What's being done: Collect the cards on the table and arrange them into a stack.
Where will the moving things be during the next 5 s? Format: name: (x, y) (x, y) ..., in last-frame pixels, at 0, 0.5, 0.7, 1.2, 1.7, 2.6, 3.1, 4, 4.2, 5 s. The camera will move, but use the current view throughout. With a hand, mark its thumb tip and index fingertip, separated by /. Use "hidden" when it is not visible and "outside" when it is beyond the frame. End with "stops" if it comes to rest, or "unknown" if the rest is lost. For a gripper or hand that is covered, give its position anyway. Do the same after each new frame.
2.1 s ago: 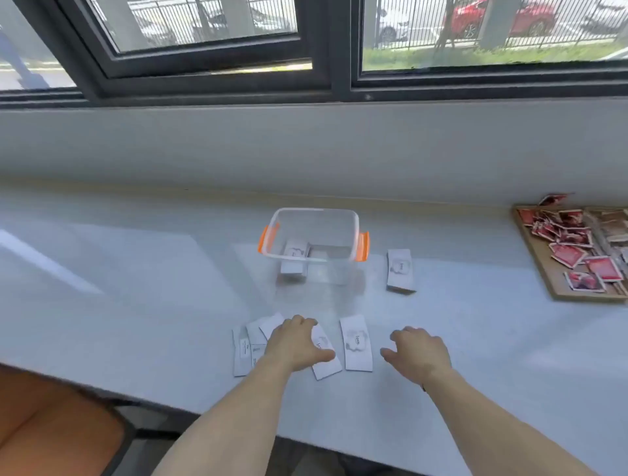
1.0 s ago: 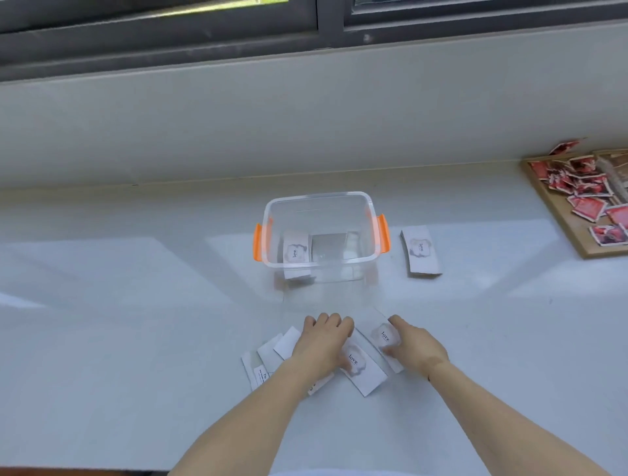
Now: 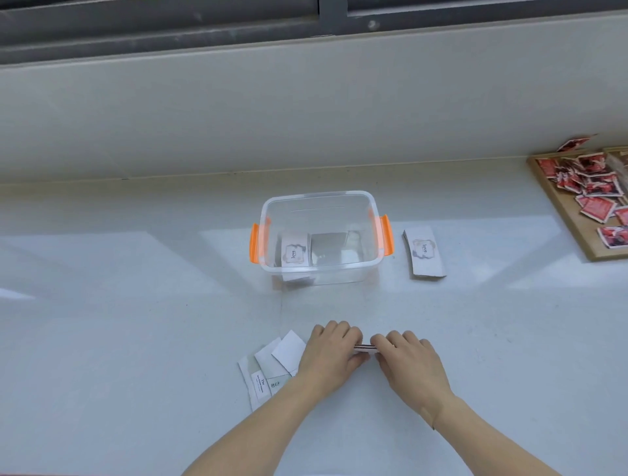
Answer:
white printed card: (290, 352) (309, 371) (311, 371) (328, 331) hidden hidden hidden hidden hidden hidden
white printed card: (272, 364) (272, 364) (272, 364) (272, 364) (272, 364) (288, 388) (295, 375) hidden hidden hidden
white printed card: (254, 383) (254, 383) (254, 383) (254, 383) (254, 383) (254, 383) (254, 383) (254, 383) (254, 383) (268, 395)
left hand: (364, 352)/(354, 337) (290, 365)/(307, 337) (294, 361)/(304, 339) (308, 336)/(315, 333) (353, 364)/(369, 340) (271, 382)/(298, 354) (279, 351)/(289, 353) (355, 368)/(374, 340) (360, 367)/(373, 344) (251, 382)/(284, 358)
right hand: (390, 364)/(385, 357) (378, 369)/(373, 339) (375, 369)/(371, 336) (368, 366)/(373, 320) (373, 362)/(374, 329) (372, 355)/(372, 339) (372, 358)/(372, 338) (373, 363)/(376, 334) (374, 361)/(378, 343) (373, 359)/(368, 335)

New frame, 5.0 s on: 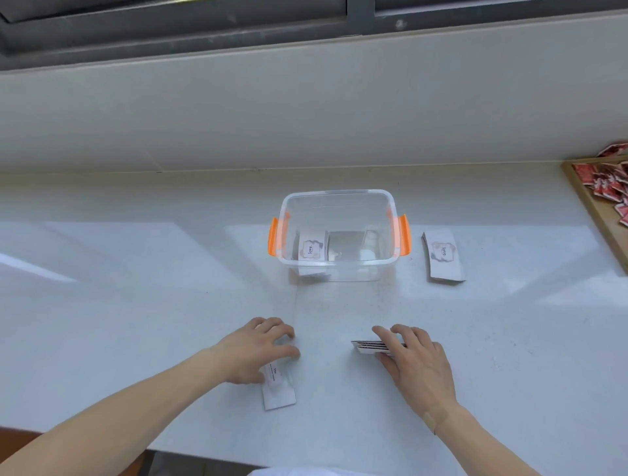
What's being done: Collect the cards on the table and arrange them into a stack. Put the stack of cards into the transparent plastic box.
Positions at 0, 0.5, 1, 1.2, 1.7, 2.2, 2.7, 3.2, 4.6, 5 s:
stack of white cards: (372, 346) (373, 347) (376, 348) (377, 346) (386, 346) (379, 342) (390, 334) (394, 328) (450, 249) (451, 249)
white printed card: (277, 383) (296, 359) (366, 336) hidden hidden hidden hidden hidden hidden hidden
small pile of white cards: (444, 255) (444, 255) (444, 255) (444, 255) (444, 255) (444, 255) (444, 255) (444, 255) (444, 255) (434, 239)
left hand: (262, 370)/(295, 350) (282, 338)/(285, 335) (342, 341)/(359, 333) (357, 357)/(375, 335) (372, 349)/(383, 334) (374, 346)/(369, 336) (371, 344)/(389, 309) (396, 343)/(381, 292) (438, 250)/(422, 248) (436, 255)/(437, 264)
right hand: (383, 359)/(380, 335) (381, 366)/(380, 329) (381, 368)/(382, 325) (382, 366)/(382, 325) (390, 364)/(388, 339) (389, 354)/(380, 335) (380, 341)/(380, 328) (396, 342)/(395, 325) (456, 246)/(468, 241) (448, 261)/(452, 261)

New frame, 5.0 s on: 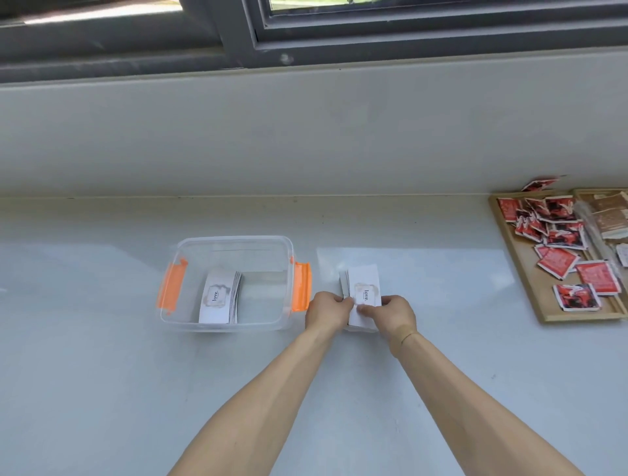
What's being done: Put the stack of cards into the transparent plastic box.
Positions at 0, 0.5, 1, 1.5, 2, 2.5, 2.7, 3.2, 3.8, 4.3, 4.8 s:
stack of white cards: (364, 294) (350, 362) (263, 417) (210, 422) (220, 410) (212, 411) (212, 411) (213, 414) (215, 419) (239, 420) (237, 418)
left hand: (348, 301)/(346, 313) (341, 376)/(335, 383) (252, 438)/(249, 396) (192, 432)/(202, 401) (200, 423)/(211, 388) (136, 393)/(139, 356) (154, 374)/(159, 353) (191, 371)/(213, 360) (197, 406)/(219, 379) (206, 429)/(225, 401) (205, 431)/(224, 404)
right hand: (360, 309)/(367, 306) (349, 379)/(363, 360) (278, 447)/(270, 416) (230, 439)/(216, 413) (224, 438)/(230, 408) (219, 437)/(225, 414) (218, 432)/(226, 410) (222, 441)/(230, 416) (226, 442)/(230, 417) (266, 455)/(304, 389) (240, 465)/(279, 402)

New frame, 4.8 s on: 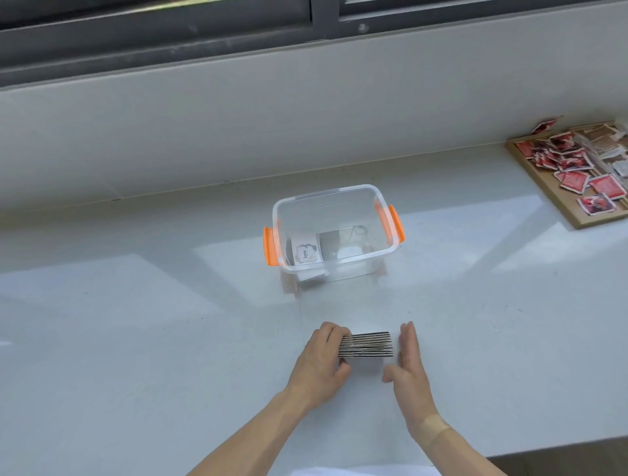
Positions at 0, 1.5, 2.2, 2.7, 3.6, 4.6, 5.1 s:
stack of white cards: (365, 344) (359, 342) (363, 349) (361, 334) (340, 234) (357, 242) (358, 243)
left hand: (340, 361)/(348, 338) (352, 355)/(352, 312) (363, 376)/(357, 320) (352, 341)/(347, 310) (333, 226)/(321, 223) (347, 240)/(349, 243) (357, 251)/(347, 251)
right hand: (383, 379)/(397, 324) (355, 355)/(354, 334) (349, 360)/(348, 334) (363, 347)/(352, 317) (358, 240)/(357, 192) (356, 237)/(360, 188) (356, 238)/(360, 188)

